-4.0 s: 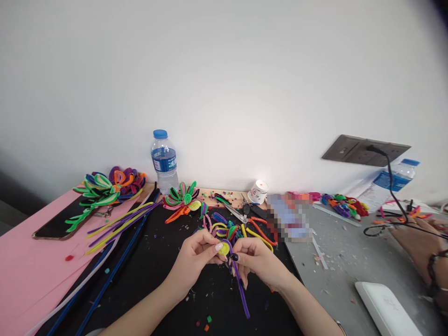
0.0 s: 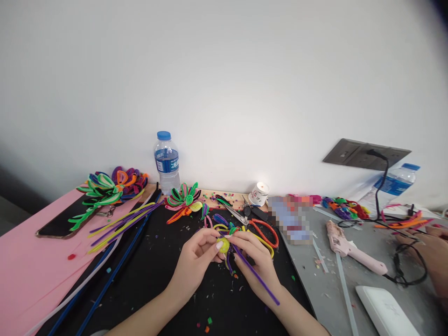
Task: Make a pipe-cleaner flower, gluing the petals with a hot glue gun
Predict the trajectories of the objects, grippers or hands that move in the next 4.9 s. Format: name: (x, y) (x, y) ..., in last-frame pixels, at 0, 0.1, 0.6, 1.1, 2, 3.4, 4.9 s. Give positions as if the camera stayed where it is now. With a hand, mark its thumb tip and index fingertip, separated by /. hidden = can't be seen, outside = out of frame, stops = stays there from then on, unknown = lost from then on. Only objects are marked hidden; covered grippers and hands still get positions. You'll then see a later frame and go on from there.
right hand: (237, 254)/(228, 241) (237, 254)/(228, 241) (237, 255)/(226, 243) (235, 252)/(226, 242) (245, 242)/(241, 242) (241, 247)/(234, 250) (240, 249)/(233, 246)

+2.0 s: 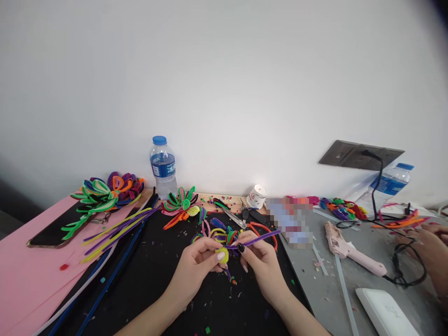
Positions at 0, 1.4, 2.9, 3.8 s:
right hand: (242, 246)/(238, 247) (238, 252)/(231, 255) (237, 253)/(231, 251) (237, 252)/(232, 251)

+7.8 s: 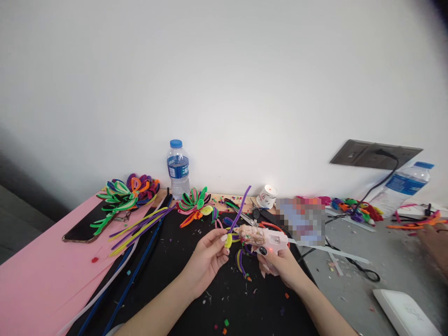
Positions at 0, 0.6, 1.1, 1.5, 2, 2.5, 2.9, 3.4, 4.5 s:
right hand: (262, 247)/(257, 249) (263, 245)/(258, 245) (265, 242)/(260, 246) (264, 243)/(258, 242) (263, 243)/(256, 237) (262, 244)/(257, 245) (261, 247)/(257, 250) (259, 249)/(257, 252) (259, 250)/(257, 255)

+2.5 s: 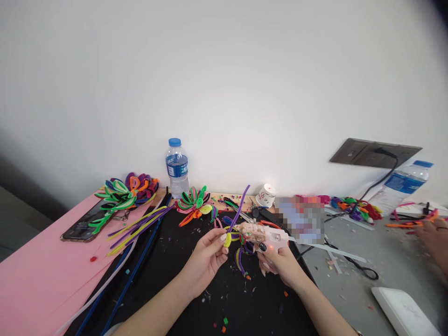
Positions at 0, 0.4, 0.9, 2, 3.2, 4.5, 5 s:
pink hot glue gun: (267, 237) (265, 238) (264, 239) (265, 240) (267, 238) (278, 230) (287, 227)
right hand: (261, 243)/(256, 243) (260, 245)/(256, 249) (258, 247)/(256, 251) (258, 249)/(256, 254) (261, 246)/(257, 248) (271, 237)/(262, 238) (276, 230)/(268, 229)

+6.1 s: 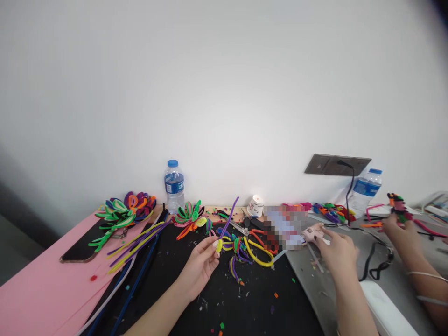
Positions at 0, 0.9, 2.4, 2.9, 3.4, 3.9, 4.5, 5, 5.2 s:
left hand: (218, 245)/(217, 239) (219, 242)/(218, 240) (214, 241)/(213, 239) (215, 241)/(213, 241) (215, 243)/(214, 243) (215, 241)/(213, 242) (217, 244)/(213, 243) (218, 245)/(214, 246) (219, 246)/(214, 247)
right hand: (315, 230)/(316, 227) (241, 235)/(241, 240) (233, 247)/(231, 252) (232, 248)/(230, 253) (230, 250)/(228, 254) (231, 248)/(228, 251) (231, 248)/(227, 249) stops

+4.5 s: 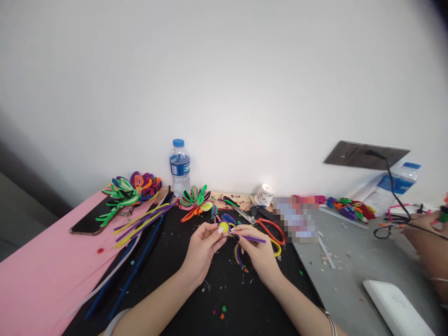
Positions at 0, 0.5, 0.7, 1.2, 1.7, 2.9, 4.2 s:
left hand: (223, 230)/(219, 229) (224, 232)/(219, 232) (225, 233)/(220, 234) (223, 231)/(219, 230) (219, 226)/(215, 225) (229, 235)/(228, 226) (230, 236)/(228, 227)
right hand: (238, 236)/(234, 237) (237, 237)/(233, 238) (236, 237)/(232, 236) (237, 237)/(233, 236) (245, 230)/(244, 225) (240, 233)/(242, 240) (241, 233)/(242, 240)

